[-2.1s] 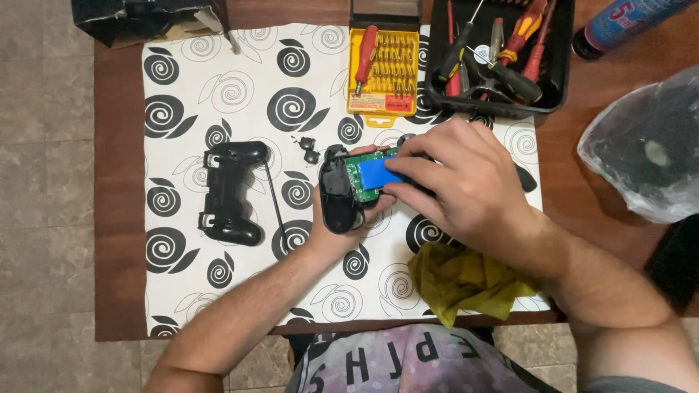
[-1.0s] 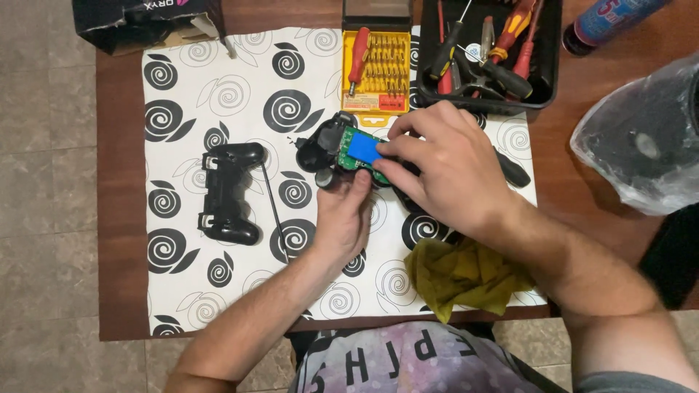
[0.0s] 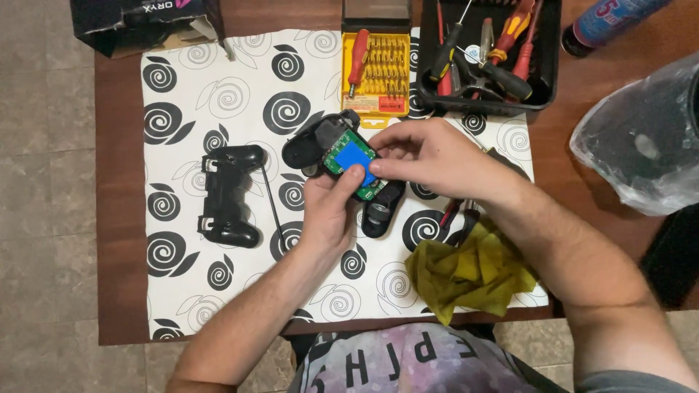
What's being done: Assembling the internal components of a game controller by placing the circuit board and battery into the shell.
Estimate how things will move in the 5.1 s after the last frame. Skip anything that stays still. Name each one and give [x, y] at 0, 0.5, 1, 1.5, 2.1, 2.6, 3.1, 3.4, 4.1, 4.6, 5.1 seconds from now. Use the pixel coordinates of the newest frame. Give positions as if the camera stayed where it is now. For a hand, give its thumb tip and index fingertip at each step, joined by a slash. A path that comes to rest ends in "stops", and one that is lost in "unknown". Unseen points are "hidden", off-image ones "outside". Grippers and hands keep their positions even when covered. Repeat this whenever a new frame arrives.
open black game controller with green circuit board and blue battery: [353, 163] [349, 169] [349, 173] [348, 178] [357, 185] [360, 197] [357, 195] [342, 171] [332, 156] stops
left hand: [362, 165]/[363, 155] [353, 169]/[358, 160] [355, 174]/[360, 168] [354, 185]/[358, 168] [377, 201]/[372, 166] [378, 220]/[369, 182] [375, 217]/[368, 180] [359, 186]/[357, 151] [335, 157]/[332, 142] [345, 160]/[330, 144] [339, 155]/[333, 143]
right hand: [373, 173]/[371, 151] [382, 175]/[370, 158] [381, 184]/[369, 163] [378, 194]/[371, 170] [392, 180]/[379, 162] [395, 187]/[381, 169] [394, 182]/[380, 165] [420, 136]/[402, 112] [385, 160]/[378, 135] [383, 160]/[378, 142] [378, 169]/[372, 149]

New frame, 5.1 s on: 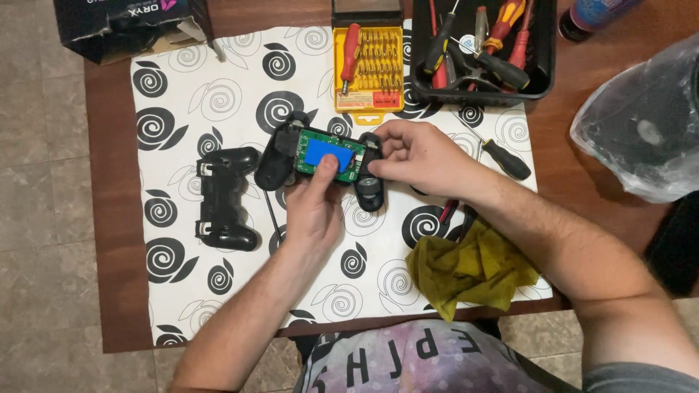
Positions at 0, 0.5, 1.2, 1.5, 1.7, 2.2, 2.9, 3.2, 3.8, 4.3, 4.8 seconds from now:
open black game controller with green circuit board and blue battery: [328, 155] [330, 158] [331, 159] [331, 159] [331, 159] [331, 159] [328, 163] [341, 171] stops
left hand: [333, 155]/[328, 143] [341, 160]/[328, 144] [342, 159]/[326, 143] [343, 158]/[326, 144] [345, 160]/[328, 144] [342, 160]/[325, 144] [333, 154]/[338, 161] [355, 163]/[350, 176] [358, 181]/[349, 189] [359, 181]/[354, 184] [359, 174]/[354, 180]
right hand: [374, 167]/[368, 147] [377, 149]/[378, 119] [378, 147]/[369, 130] [378, 147]/[371, 127] [377, 146]/[371, 130] [378, 147]/[372, 130] [383, 168]/[361, 143] [382, 200]/[353, 191] [383, 209]/[350, 209] [389, 215]/[355, 209] [375, 197]/[356, 204]

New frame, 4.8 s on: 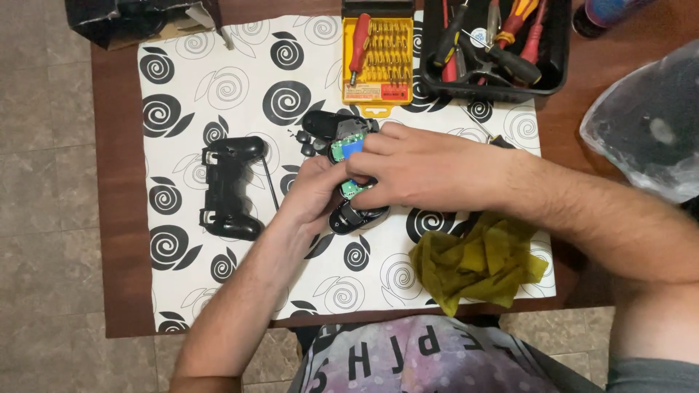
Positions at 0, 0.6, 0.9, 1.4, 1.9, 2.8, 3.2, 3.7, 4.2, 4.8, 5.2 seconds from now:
open black game controller with green circuit board and blue battery: [348, 164] [336, 153] [331, 159] [326, 158] [334, 157] [361, 162] [375, 170] [377, 168] [376, 161] [377, 157] [376, 156]
left hand: [367, 166]/[362, 172] [345, 151]/[344, 140] [338, 156]/[346, 149] [329, 152]/[339, 147] [346, 156]/[333, 140] [378, 162]/[360, 140] [393, 173]/[377, 149] [391, 170]/[381, 153] [383, 165]/[378, 154] [381, 163]/[365, 149] [381, 165]/[355, 142]
right hand: [383, 189]/[364, 196] [391, 189]/[388, 130] [389, 148]/[379, 106] [404, 162]/[391, 140] [384, 189]/[385, 137] [374, 162]/[367, 133] [377, 164]/[374, 148] [374, 160]/[379, 153] [376, 154]/[386, 149] [373, 150]/[383, 144] [376, 147]/[383, 145]

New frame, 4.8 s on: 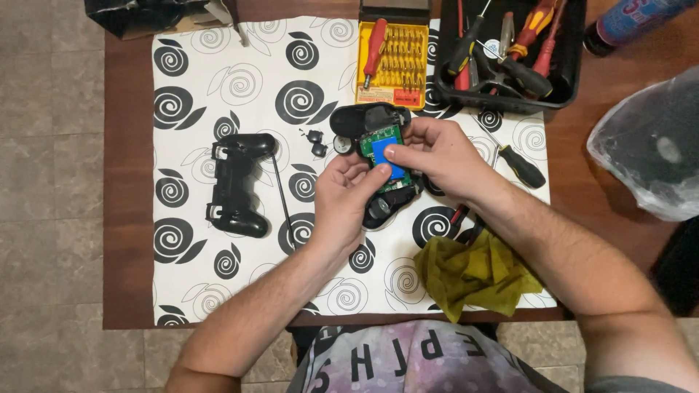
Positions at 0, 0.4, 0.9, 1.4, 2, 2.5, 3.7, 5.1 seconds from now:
open black game controller with green circuit board and blue battery: [386, 159] [385, 158] [385, 158] [386, 158] [405, 145] [406, 148] [392, 150] [393, 160]
left hand: [391, 165]/[374, 151] [390, 167]/[365, 143] [390, 166]/[369, 147] [393, 167]/[369, 147] [378, 164]/[377, 143] [386, 170]/[378, 151] [385, 177]/[377, 159] [373, 156]/[376, 165]
right hand: [382, 152]/[392, 147] [385, 150]/[392, 147] [385, 151]/[393, 149] [382, 152]/[391, 149] [406, 126]/[415, 137] [407, 130]/[416, 139] [389, 142]/[394, 131] [387, 151]/[398, 150]

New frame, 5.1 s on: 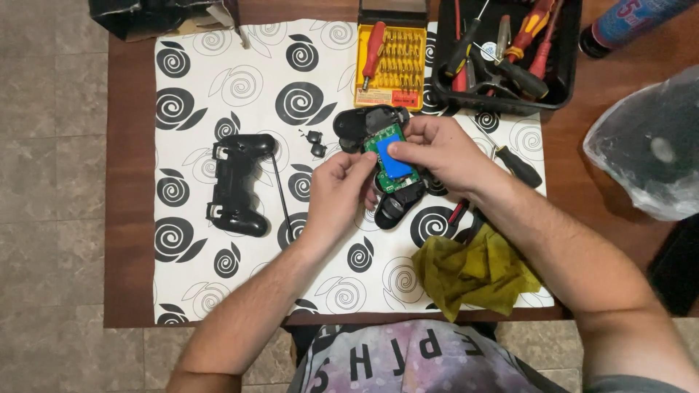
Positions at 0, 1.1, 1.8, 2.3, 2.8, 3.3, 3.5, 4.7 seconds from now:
open black game controller with green circuit board and blue battery: [391, 159] [393, 166] [417, 167] [406, 168] [398, 177] stops
left hand: [371, 155]/[374, 165] [369, 163]/[379, 182] [363, 216]/[350, 211] [375, 203]/[353, 179] [365, 204]/[370, 197] [340, 178]/[353, 176] [342, 186]/[356, 187] [354, 181]/[370, 156]
right hand: [385, 151]/[396, 150] [390, 155]/[398, 153] [411, 157]/[404, 153] [398, 162]/[392, 157] [390, 170]/[387, 165] [387, 172]/[385, 168] [386, 174]/[387, 170] [384, 175]/[403, 164]

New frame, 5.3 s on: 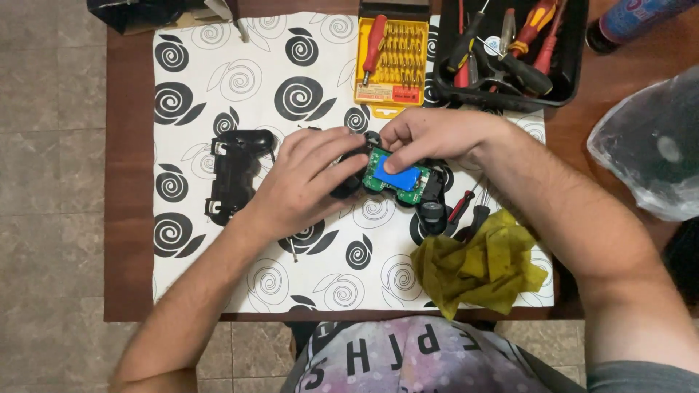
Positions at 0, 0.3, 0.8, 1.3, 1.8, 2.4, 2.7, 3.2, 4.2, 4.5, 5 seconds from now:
open black game controller with green circuit board and blue battery: [395, 175] [401, 190] [405, 185] [368, 163] [375, 169] [392, 165] [390, 164] [389, 163] [397, 152] stops
left hand: [367, 192]/[373, 157] [375, 182]/[393, 179] [367, 178]/[370, 141] [378, 182]/[367, 164] [389, 177]/[379, 172] [393, 181]/[384, 174] [388, 180]/[379, 175] [395, 177]/[385, 173] [371, 163]/[379, 158] [377, 176]/[380, 153] [372, 166]/[375, 146]
right hand: [384, 170]/[382, 166] [388, 188]/[380, 188] [396, 187]/[381, 179] [365, 154]/[366, 149] [378, 172]/[380, 163] [385, 166]/[385, 155] [389, 169]/[390, 163] [385, 165]/[390, 162] [398, 156]/[394, 147] [403, 150]/[399, 140] [399, 154]/[396, 141]

